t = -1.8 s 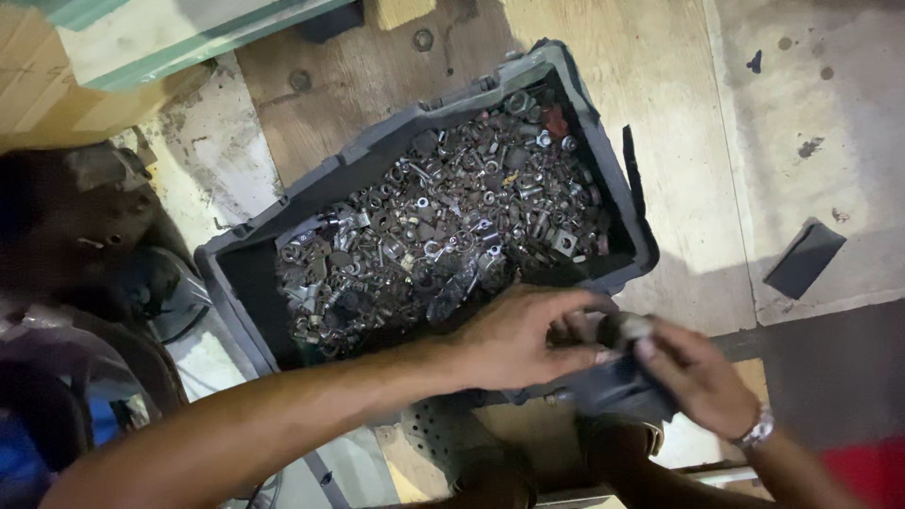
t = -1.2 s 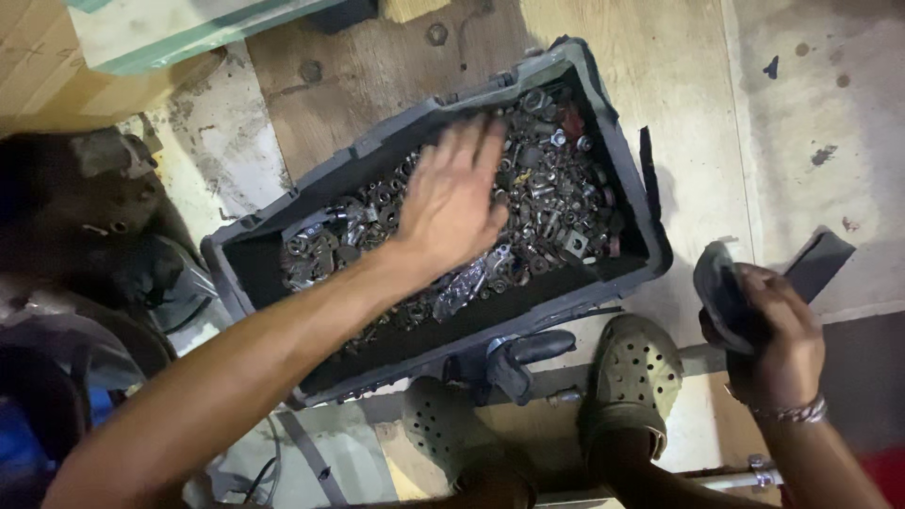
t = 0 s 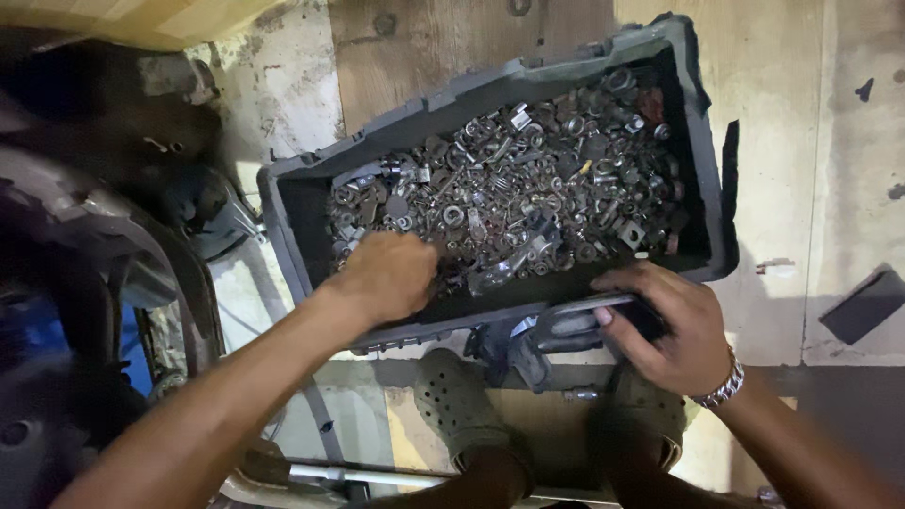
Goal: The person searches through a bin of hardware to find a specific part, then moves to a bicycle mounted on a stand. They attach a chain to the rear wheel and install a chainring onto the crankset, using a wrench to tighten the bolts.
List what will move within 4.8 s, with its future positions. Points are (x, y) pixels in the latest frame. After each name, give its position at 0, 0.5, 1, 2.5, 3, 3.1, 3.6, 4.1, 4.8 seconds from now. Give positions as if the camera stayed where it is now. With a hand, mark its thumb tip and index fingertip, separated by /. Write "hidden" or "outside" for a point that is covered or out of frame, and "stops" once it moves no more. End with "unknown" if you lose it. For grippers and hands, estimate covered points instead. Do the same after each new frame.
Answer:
small metal chain tensioner: (587, 315) (581, 313) (569, 216) hidden hidden hidden hidden hidden hidden
left hand: (418, 287)/(414, 275) (490, 173)/(483, 141) (543, 187)/(547, 155) unknown
right hand: (598, 313)/(605, 282) (599, 311)/(605, 283) (599, 228)/(610, 166) unknown

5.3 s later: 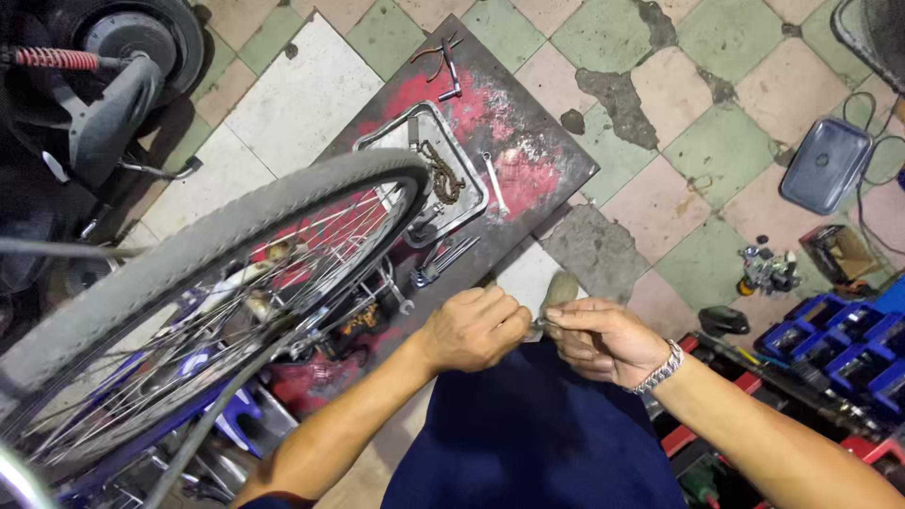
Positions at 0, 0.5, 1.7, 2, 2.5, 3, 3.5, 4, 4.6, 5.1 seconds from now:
small metal chain tensioner: (539, 324) (605, 241) (560, 266) (554, 267) (568, 290) (540, 265) (543, 279) (544, 270) (545, 266) (548, 257)
left hand: (527, 334)/(522, 318) (595, 242)/(582, 246) (551, 265)/(535, 277) (541, 250)/(532, 290) (556, 307)/(543, 302) (523, 254)/(519, 279) (538, 283)/(514, 289) (535, 285)/(521, 263) (519, 241)/(512, 298) (534, 256)/(529, 246)
right hand: (557, 310)/(572, 337) (621, 239)/(626, 243) (571, 251)/(588, 274) (569, 262)/(586, 267) (579, 266)/(610, 284) (554, 264)/(568, 269) (561, 270)/(577, 291) (567, 261)/(585, 285) (565, 278)/(570, 269) (566, 269)/(569, 260)

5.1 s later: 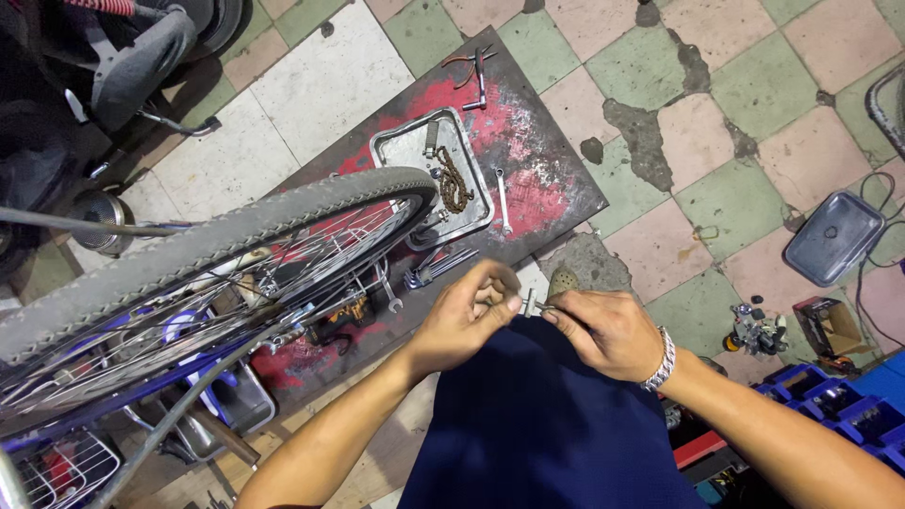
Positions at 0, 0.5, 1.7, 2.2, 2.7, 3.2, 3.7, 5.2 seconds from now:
small metal chain tensioner: (533, 303) (512, 293) (552, 229) (539, 215) (503, 215) (493, 230) (429, 285) hidden
small metal nut: hidden hidden hidden hidden (548, 186) (529, 197) (529, 197) hidden
left hand: (518, 302)/(516, 289) (489, 274)/(486, 301) (526, 218)/(541, 247) (527, 217)/(532, 219) (502, 213)/(502, 211) (490, 231)/(492, 227) (418, 294)/(419, 285) (341, 351)/(346, 349)
right hand: (548, 318)/(553, 309) (527, 310)/(533, 300) (577, 221)/(562, 211) (554, 206)/(554, 199) (548, 179)/(553, 179) (534, 203)/(534, 193) (428, 279)/(419, 273) (392, 291)/(391, 287)

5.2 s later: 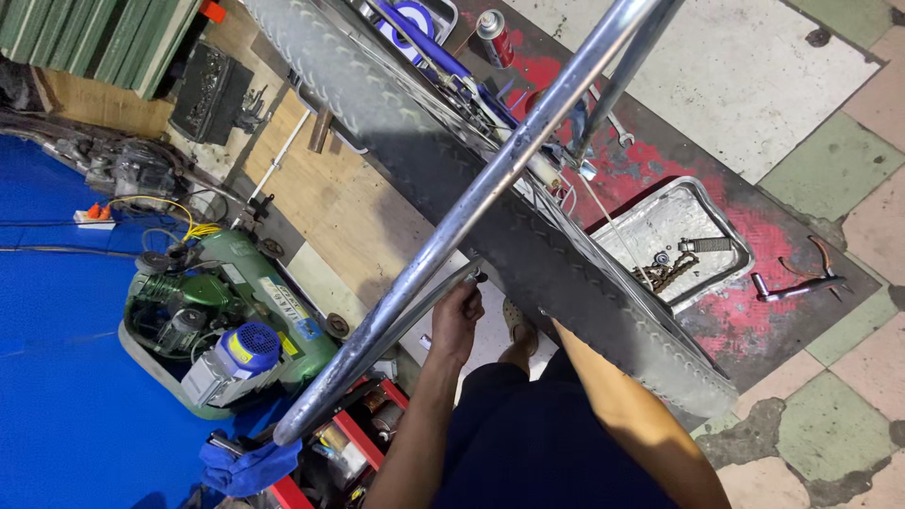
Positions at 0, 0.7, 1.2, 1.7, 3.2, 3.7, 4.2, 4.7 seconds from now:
left hand: (469, 281)/(472, 286) (481, 260)/(489, 270) (477, 260)/(485, 266) (469, 256)/(472, 242) (456, 253)/(472, 251) (454, 244)/(468, 240) (455, 229)/(472, 235) (462, 244)/(474, 244)
right hand: (525, 267)/(528, 260) (520, 255)/(523, 245) (517, 243)/(518, 232) (511, 247)/(498, 244) (556, 257)/(561, 244) (550, 255)/(556, 242) (545, 251)/(551, 240) (541, 252)/(547, 241)

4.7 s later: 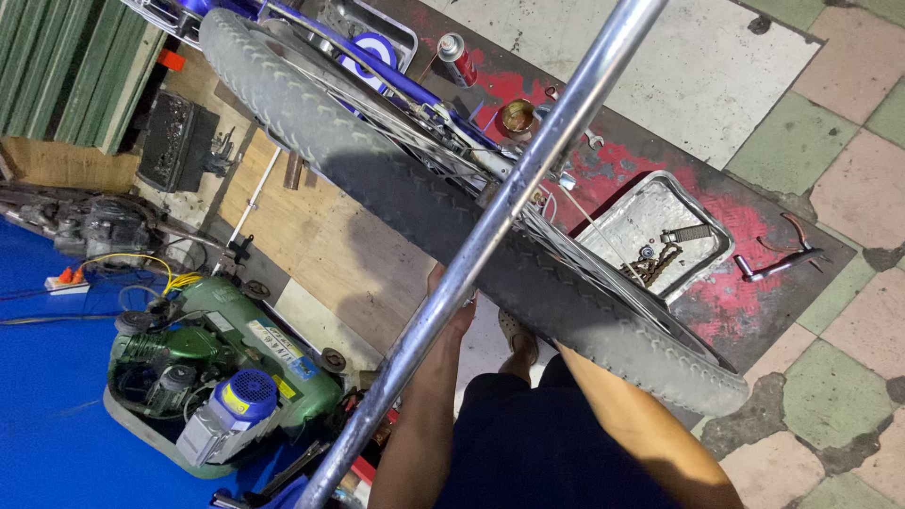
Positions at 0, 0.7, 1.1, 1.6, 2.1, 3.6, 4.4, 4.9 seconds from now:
left hand: (452, 264)/(464, 262) (454, 259)/(471, 250) (451, 260)/(472, 252) (448, 262)/(470, 261) (450, 258)/(467, 273) (506, 310)/(485, 273) (486, 312)/(477, 296) (490, 290)/(493, 278)
right hand: (530, 261)/(534, 250) (518, 262)/(521, 253) (513, 263)/(516, 254) (513, 269)/(516, 260) (503, 269)/(507, 260) (518, 314)/(515, 306) (520, 273)/(524, 260) (507, 260)/(509, 239)

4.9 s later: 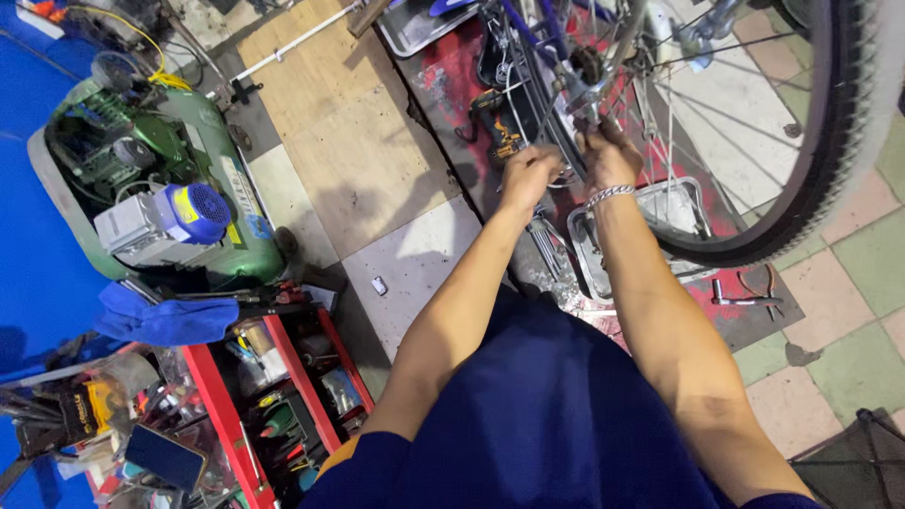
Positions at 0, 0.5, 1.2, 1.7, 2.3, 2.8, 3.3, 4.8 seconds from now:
wire bicycle rack: (544, 148) (520, 129) (506, 119) (498, 112) (495, 110) (521, 72) (524, 54) (529, 46)
left hand: (555, 157)/(560, 149) (535, 150)/(543, 148) (512, 158)/(520, 157) (501, 160)/(508, 159) (498, 164)/(504, 165) (560, 114)/(567, 115) (566, 107)/(564, 112) (560, 107)/(563, 114)
right hand: (591, 128)/(597, 116) (583, 127)/(594, 114) (584, 121)/(590, 118) (585, 125)/(597, 120) (583, 126)/(590, 122) (582, 142)/(588, 139) (572, 136)/(578, 132) (574, 127)/(590, 119)

